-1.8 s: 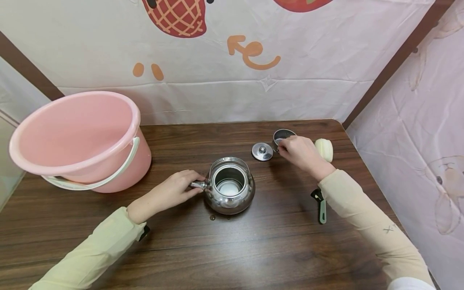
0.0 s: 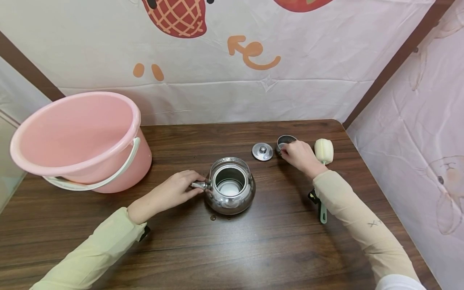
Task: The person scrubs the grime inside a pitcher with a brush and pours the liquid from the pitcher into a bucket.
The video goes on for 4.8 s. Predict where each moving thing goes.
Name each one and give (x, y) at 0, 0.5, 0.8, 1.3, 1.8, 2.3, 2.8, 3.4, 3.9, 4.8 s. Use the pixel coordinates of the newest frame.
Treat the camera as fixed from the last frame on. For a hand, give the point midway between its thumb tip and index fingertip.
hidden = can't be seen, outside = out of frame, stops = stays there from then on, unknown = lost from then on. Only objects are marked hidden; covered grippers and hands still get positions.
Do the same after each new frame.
right hand: (275, 154) (272, 153) (272, 151) (279, 147) (287, 149) (299, 152) (311, 157) (317, 165) (318, 172) (315, 183)

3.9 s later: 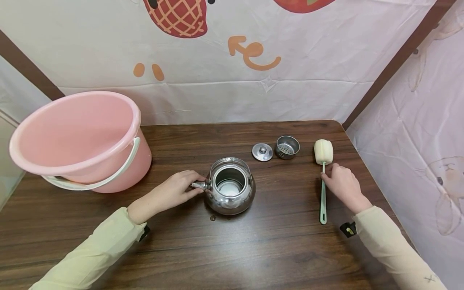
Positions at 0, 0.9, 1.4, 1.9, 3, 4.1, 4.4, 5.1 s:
sponge brush with green handle: (323, 151) (323, 151) (324, 152) (326, 151) (334, 133) (335, 110) (329, 104) (321, 95)
right hand: (317, 173) (315, 183) (315, 186) (316, 185) (322, 170) (327, 152) (328, 145) (333, 133)

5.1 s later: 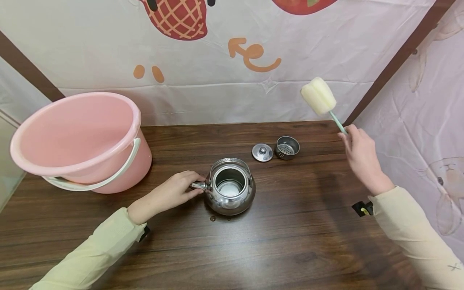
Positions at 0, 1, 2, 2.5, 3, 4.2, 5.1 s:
sponge brush with green handle: (319, 96) (299, 102) (279, 111) (273, 116) (265, 125) (247, 145) (240, 158)
right hand: (332, 133) (329, 127) (321, 126) (317, 126) (310, 129) (293, 139) (285, 146)

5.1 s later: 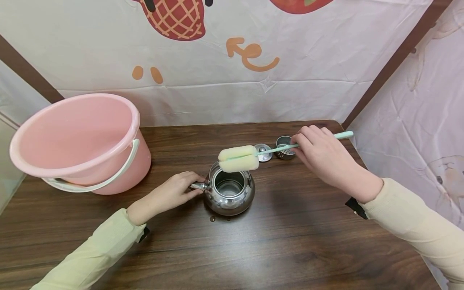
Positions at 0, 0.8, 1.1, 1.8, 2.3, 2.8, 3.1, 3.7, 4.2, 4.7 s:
sponge brush with green handle: (239, 159) (235, 169) (234, 173) (234, 177) (234, 177) (233, 180) (232, 181) (232, 183) (230, 184) (228, 185)
right hand: (283, 145) (273, 153) (272, 155) (268, 156) (264, 151) (260, 153) (256, 154) (252, 157) (250, 161) (246, 163)

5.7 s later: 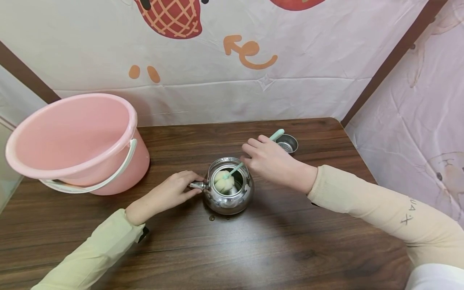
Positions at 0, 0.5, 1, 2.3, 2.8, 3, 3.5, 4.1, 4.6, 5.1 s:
right hand: (238, 159) (242, 158) (245, 156) (249, 163) (249, 162) (247, 163) (242, 163) (239, 161) stops

